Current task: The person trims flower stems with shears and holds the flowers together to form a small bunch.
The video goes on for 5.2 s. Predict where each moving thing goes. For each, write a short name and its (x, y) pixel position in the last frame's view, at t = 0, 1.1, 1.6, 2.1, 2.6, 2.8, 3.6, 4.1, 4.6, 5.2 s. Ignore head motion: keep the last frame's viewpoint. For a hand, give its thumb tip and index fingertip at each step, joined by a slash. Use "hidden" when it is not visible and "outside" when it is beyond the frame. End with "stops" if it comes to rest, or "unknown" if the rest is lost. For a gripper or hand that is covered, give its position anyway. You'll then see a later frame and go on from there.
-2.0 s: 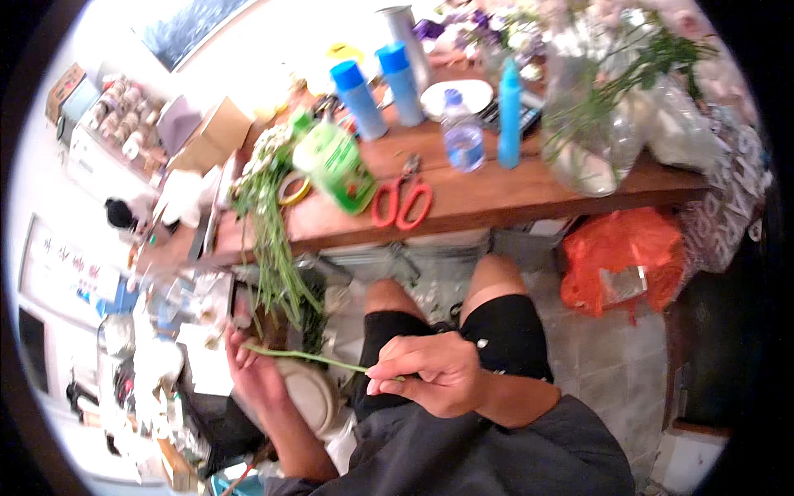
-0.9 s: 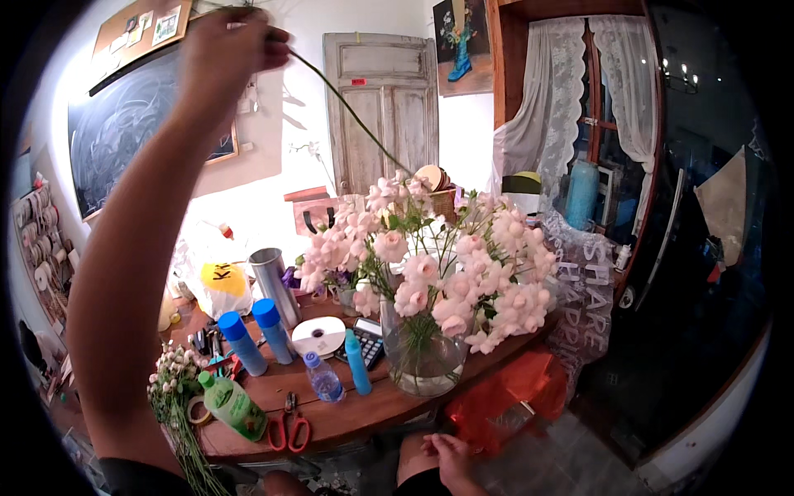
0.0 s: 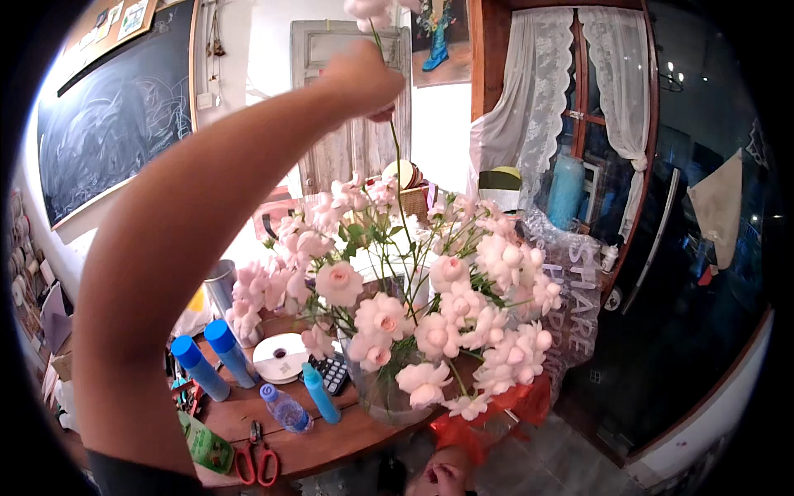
red-handled shears: (256, 458) (256, 458) (256, 458) (256, 458) (256, 458) (256, 458) (258, 457) (268, 475) outside (258, 451)
long pink rose stem: (393, 130) (386, 227) hidden hidden hidden hidden hidden hidden hidden hidden
pink rose stem with three blooms: hidden hidden hidden hidden (134, 464) (99, 440) (247, 437) (233, 376) (212, 386) (266, 451)
left hand: (389, 82)/(386, 96) (395, 172)/(377, 176) (138, 163)/(129, 179) (132, 463)/(133, 469) (127, 453)/(131, 457) (106, 452)/(108, 453) (264, 469)/(250, 457) (270, 487)/(249, 479) outside (261, 455)/(247, 446)
right hand: (436, 466)/(430, 469) (423, 466)/(421, 472) (428, 456)/(433, 450) outside/(358, 495) (299, 479)/(294, 485) (307, 479)/(302, 484) outside (259, 437)/(244, 437) (239, 458)/(228, 457) outside

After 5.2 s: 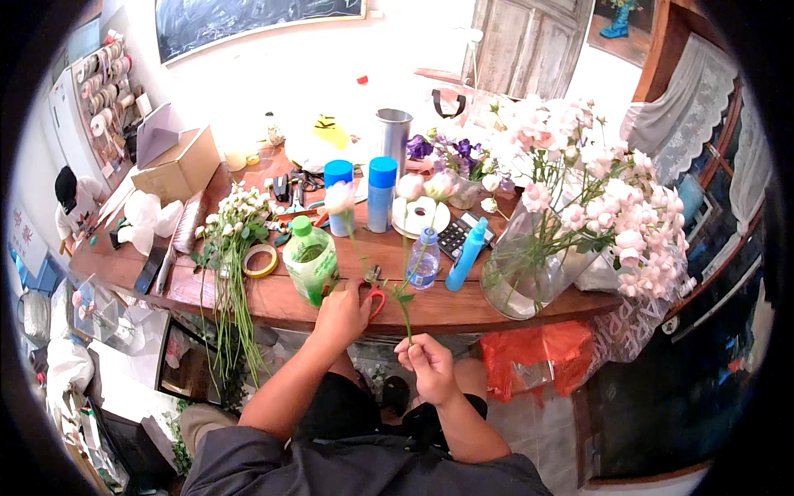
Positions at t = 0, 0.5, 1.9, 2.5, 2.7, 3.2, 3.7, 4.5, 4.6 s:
pink rose stem with three blooms: (401, 291) (400, 340) (431, 381) (438, 393) (437, 391) (437, 393) (429, 393) stops
left hand: (368, 300)/(357, 287) (404, 366)/(409, 355) (402, 385)/(399, 374) (401, 403)/(399, 392) (404, 406)/(398, 384) (405, 405)/(400, 397) (408, 396)/(403, 387) (402, 400)/(395, 393) (400, 403)/(394, 395)
right hand: (413, 348)/(398, 351) (420, 375)/(410, 342) (405, 389)/(424, 373) (421, 401)/(437, 370) (419, 401)/(441, 371) (416, 400)/(443, 374) (409, 390)/(443, 374) stops

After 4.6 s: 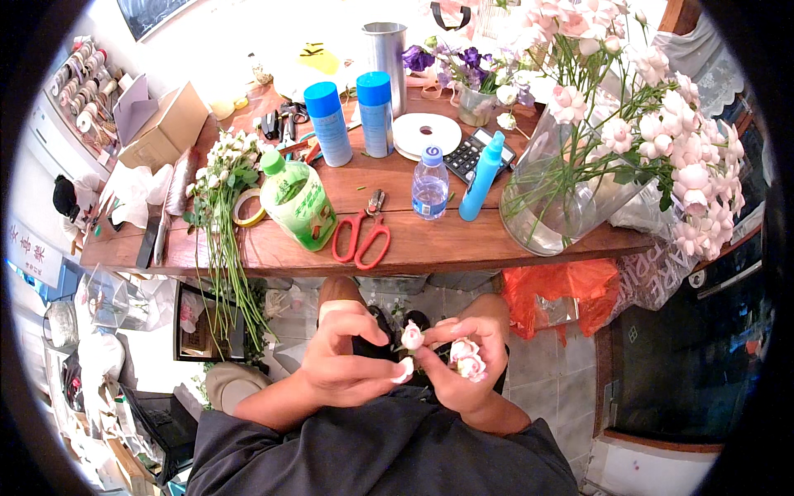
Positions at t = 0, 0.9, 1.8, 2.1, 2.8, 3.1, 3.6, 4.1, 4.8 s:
pink rose stem with three blooms: (438, 352) (424, 393) (432, 381) (425, 387) (428, 380) (427, 379) (432, 379) (435, 369) (437, 368)
left hand: (401, 368)/(391, 361) (386, 410)/(406, 385) (386, 388)/(398, 379) (393, 394)/(399, 384) (387, 401)/(396, 381) (390, 389)/(396, 378) (393, 385)/(406, 385) (399, 391)/(410, 371) (405, 374)/(414, 369)
right hand: (414, 351)/(453, 331) (418, 424)/(454, 399) (419, 398)/(461, 373) (415, 403)/(436, 375) (415, 389)/(440, 367) (412, 388)/(439, 367) (415, 391)/(450, 369) (420, 375)/(455, 364) (420, 372)/(458, 364)

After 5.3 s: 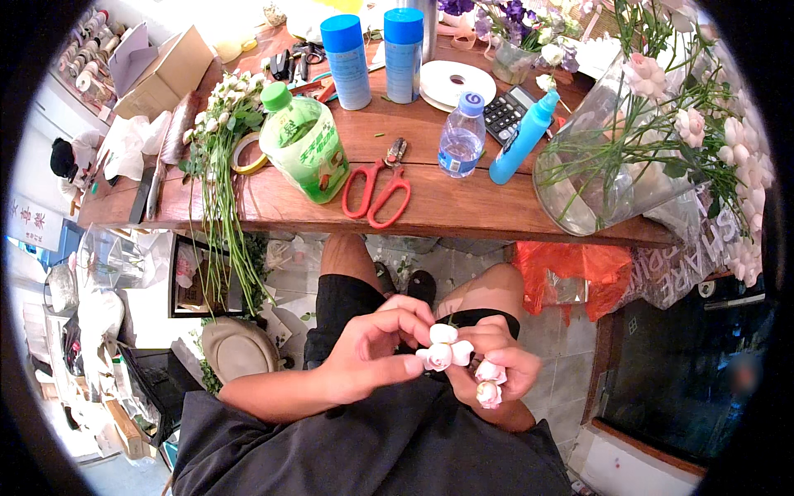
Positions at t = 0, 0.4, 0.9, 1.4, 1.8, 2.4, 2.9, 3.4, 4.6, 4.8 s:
pink rose stem with three blooms: (460, 356) (454, 360) (455, 363) (457, 356) (455, 356) (450, 355) (445, 364) (446, 367) (441, 374) (443, 377)
left hand: (419, 367)/(433, 347) (415, 372)/(424, 353) (413, 348)/(419, 359) (430, 370)/(421, 355) (419, 352)/(419, 352) (421, 355)/(415, 359) (404, 364)/(399, 332) (407, 373)/(409, 346) (411, 366)/(416, 344) (417, 365)/(420, 345)
right hand: (438, 358)/(489, 351) (433, 362)/(473, 358) (433, 364)/(485, 352) (434, 356)/(480, 343) (432, 357)/(479, 341) (423, 353)/(473, 339) (425, 364)/(471, 345) (425, 370)/(467, 351) (419, 381)/(464, 357) (420, 384)/(468, 358)

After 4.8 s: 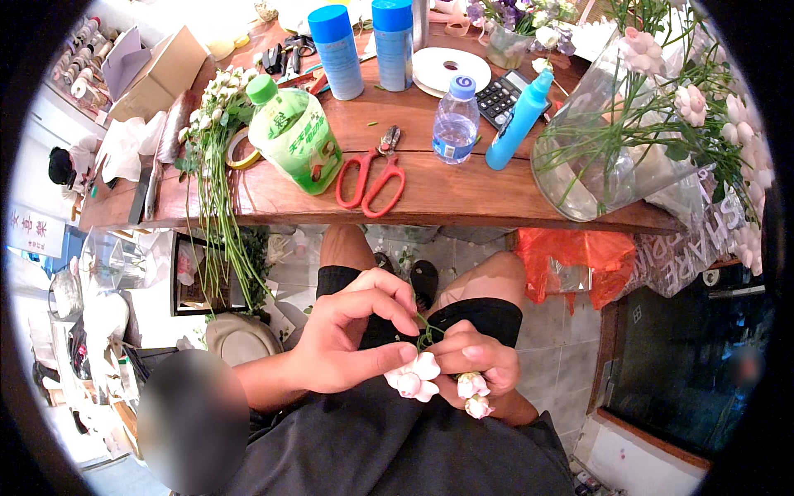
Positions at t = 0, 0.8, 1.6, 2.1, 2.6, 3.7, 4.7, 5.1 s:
pink rose stem with three blooms: (438, 368) (443, 364) (443, 365) (446, 362) (444, 331) (452, 338) (457, 341) (455, 344)
left hand: (411, 357)/(414, 336) (406, 369)/(421, 335) (402, 363)/(419, 324) (395, 346)/(411, 314) (421, 339)/(428, 323) (396, 352)/(416, 331) (411, 410)/(440, 362) (410, 393)/(439, 361)
right hand: (417, 376)/(463, 349) (424, 378)/(461, 341) (425, 367)/(467, 331) (428, 369)/(433, 351) (418, 344)/(490, 275) (429, 400)/(437, 381) (420, 402)/(428, 387) (422, 402)/(427, 391)

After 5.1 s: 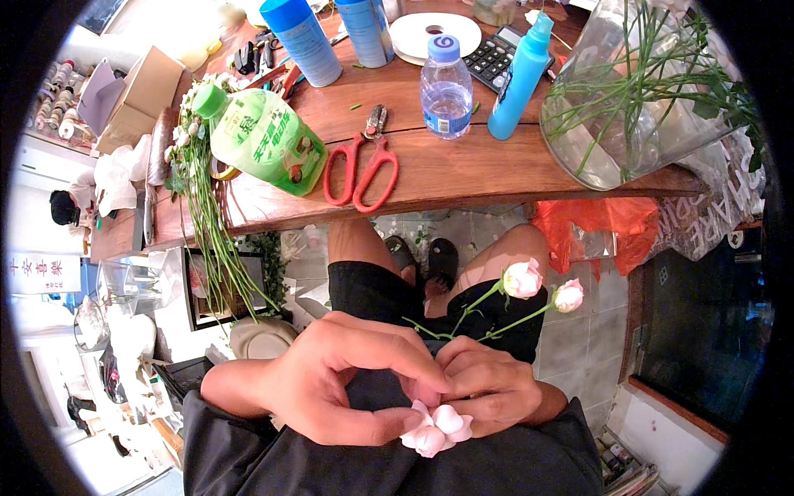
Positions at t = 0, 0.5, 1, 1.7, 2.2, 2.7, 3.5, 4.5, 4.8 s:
left hand: (412, 424)/(442, 391) (424, 418)/(448, 390) (422, 411)/(442, 369) (418, 421)/(447, 378) (414, 409)/(443, 379) (408, 411)/(448, 380) (413, 422)/(455, 398) (410, 413)/(435, 393) (396, 431)/(405, 410)
right hand: (433, 421)/(437, 413) (435, 426)/(441, 418) (447, 413)/(446, 408) (447, 412)/(454, 401) (440, 422)/(440, 407) (434, 415)/(437, 413) (434, 417)/(430, 413) (437, 429)/(437, 424) (442, 410)/(439, 404)

